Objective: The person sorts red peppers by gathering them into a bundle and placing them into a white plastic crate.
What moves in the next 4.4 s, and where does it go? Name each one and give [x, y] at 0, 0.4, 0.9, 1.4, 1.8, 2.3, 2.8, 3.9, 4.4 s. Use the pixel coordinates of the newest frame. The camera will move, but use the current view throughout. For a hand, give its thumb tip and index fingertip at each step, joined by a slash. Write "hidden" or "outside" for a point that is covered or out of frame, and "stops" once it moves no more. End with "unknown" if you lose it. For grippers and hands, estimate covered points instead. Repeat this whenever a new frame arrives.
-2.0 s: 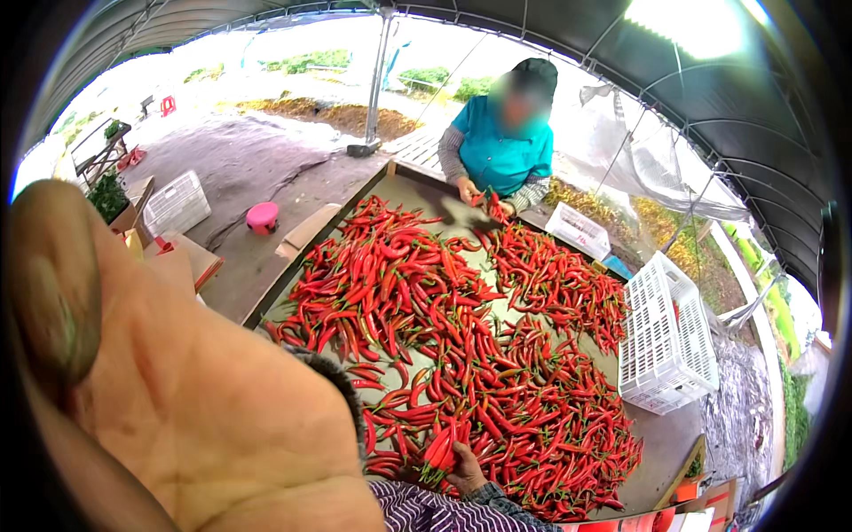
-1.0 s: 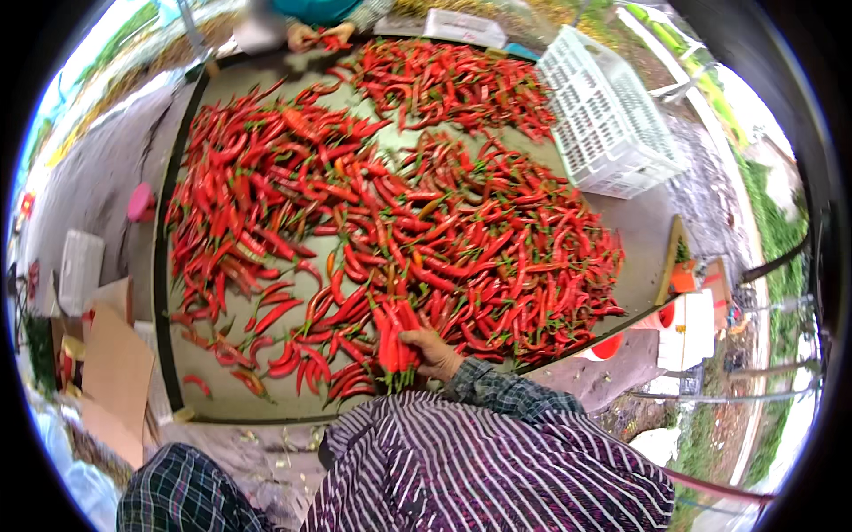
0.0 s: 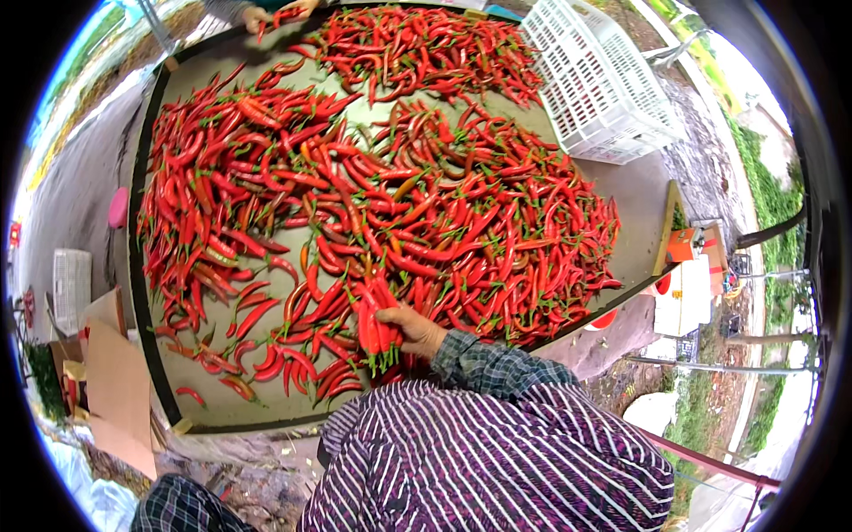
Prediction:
bunch of red peppers: [377, 319] [364, 342] [346, 346] [369, 326] [374, 309] [380, 315] [351, 312] [337, 336] [321, 318]
red chili pepper: hidden hidden hidden hidden hidden [206, 301] [225, 350] [306, 339] [308, 316]
left hand: [174, 403]/[174, 374] [167, 429]/[165, 404] unknown
right hand: [377, 314]/[366, 309] [363, 337]/[350, 337] [346, 340]/[332, 340] [381, 325]/[368, 310] [386, 300]/[373, 293] [390, 305]/[377, 297] [358, 298]/[344, 291] [347, 329]/[325, 319] [336, 310]/[323, 308]

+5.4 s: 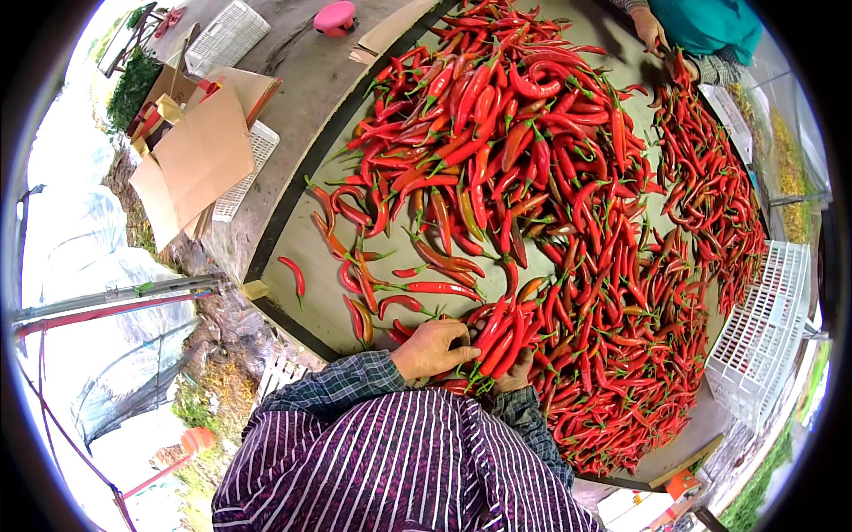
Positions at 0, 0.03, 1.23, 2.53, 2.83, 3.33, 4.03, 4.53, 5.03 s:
red chili pepper: hidden hidden hidden hidden hidden hidden [380, 248] [395, 259] [405, 283]
left hand: [476, 352]/[461, 344] [476, 353]/[460, 345] [439, 238]/[430, 224] [479, 350]/[467, 339] [403, 274]/[397, 267] [364, 185]/[361, 177] [367, 277]/[374, 264] [383, 273]/[392, 281] [398, 285]/[410, 271]
right hand: [519, 350]/[500, 321] [521, 350]/[500, 321] [534, 360]/[514, 324] [494, 357]/[498, 329] [496, 361]/[505, 327] [499, 361]/[511, 325] [512, 359]/[498, 329] [518, 365]/[505, 329] [519, 351]/[501, 329]

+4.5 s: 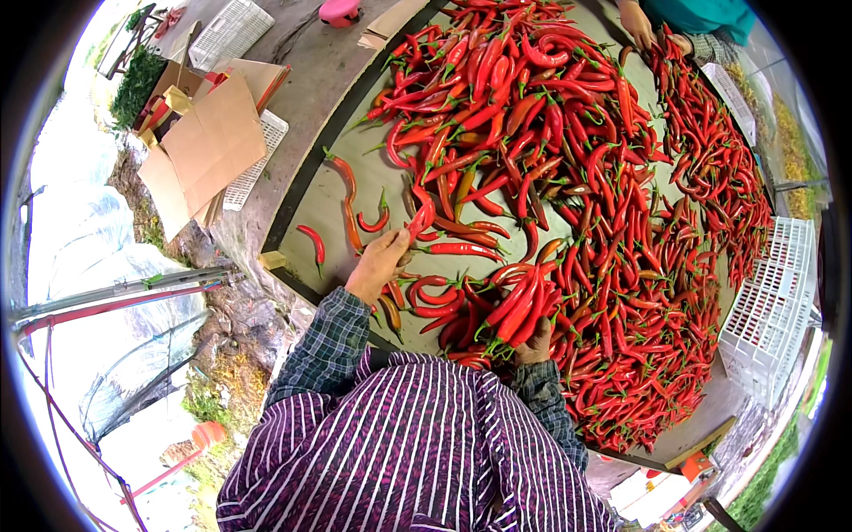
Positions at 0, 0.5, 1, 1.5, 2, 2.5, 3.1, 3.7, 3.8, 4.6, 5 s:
red chili pepper: [418, 222] [428, 245] [418, 231] [402, 267] [404, 270] [403, 270] [408, 274] [406, 273] [408, 271] [412, 272] [404, 279]
left hand: [406, 234]/[414, 244] [422, 245]/[433, 233] [407, 234]/[419, 237] [411, 228]/[416, 239] [424, 236]/[426, 236] [417, 233]/[422, 236] [417, 237]/[429, 240] [413, 234]/[427, 243] [411, 233]/[429, 240] [414, 242]/[424, 252] [404, 235]/[407, 255]

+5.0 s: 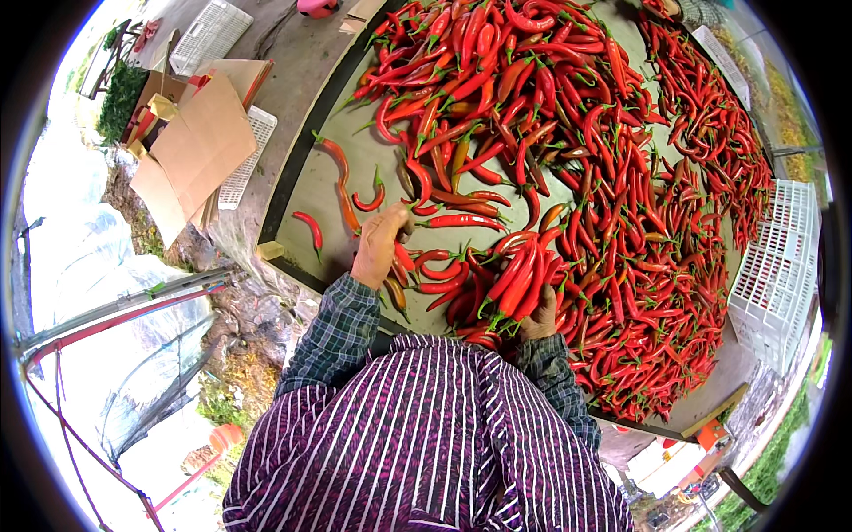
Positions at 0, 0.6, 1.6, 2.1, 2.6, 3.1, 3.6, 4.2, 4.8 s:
red chili pepper: [403, 255] [428, 238] [441, 241] [437, 237] [432, 231] [431, 227] [430, 224] [426, 223] [429, 216]
left hand: [399, 210]/[405, 231] [418, 208]/[433, 210] [439, 238]/[450, 225] [434, 232]/[448, 232] [429, 227]/[441, 229] [430, 228]/[441, 219] [430, 228]/[442, 218] [422, 231]/[431, 219] [422, 222]/[431, 218]

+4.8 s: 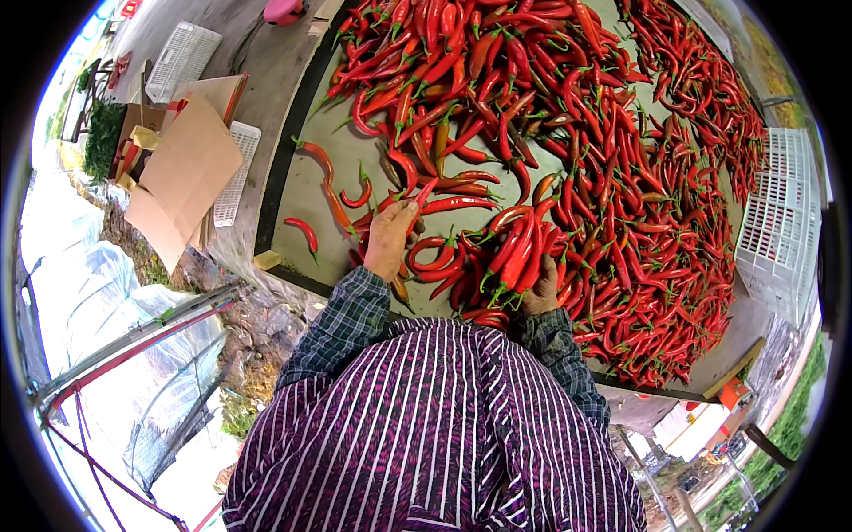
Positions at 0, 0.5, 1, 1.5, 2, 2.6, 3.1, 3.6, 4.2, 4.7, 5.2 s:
left hand: [412, 211]/[422, 205] [417, 224]/[425, 201] [421, 233]/[434, 205] [418, 217]/[428, 206] [428, 231]/[435, 206] [418, 209]/[422, 231] [424, 225]/[430, 228] [420, 216]/[427, 230] [419, 216]/[427, 226] [419, 214]/[433, 218] [411, 209]/[420, 224]

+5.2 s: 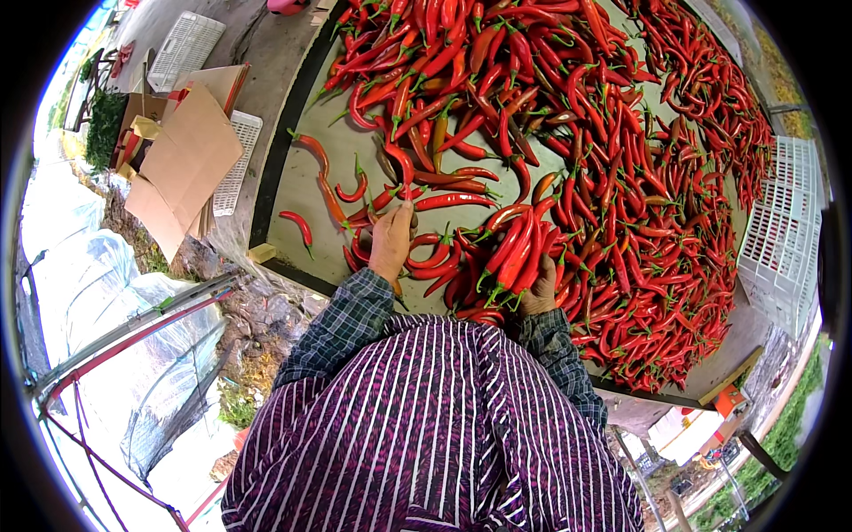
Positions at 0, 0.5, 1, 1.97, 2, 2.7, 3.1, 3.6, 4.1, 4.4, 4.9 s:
red chili pepper: [407, 202] [423, 209] [423, 220] [518, 269] [518, 272] [522, 256] [531, 255] stops
left hand: [405, 205]/[415, 220] [422, 219]/[419, 195] [428, 228]/[430, 207] [533, 236]/[531, 223] [536, 240]/[535, 225] [464, 220]/[463, 220] [415, 226]/[417, 223] [371, 198]/[372, 190] [438, 207]/[440, 190] [435, 206]/[437, 191] [443, 216]/[445, 200]

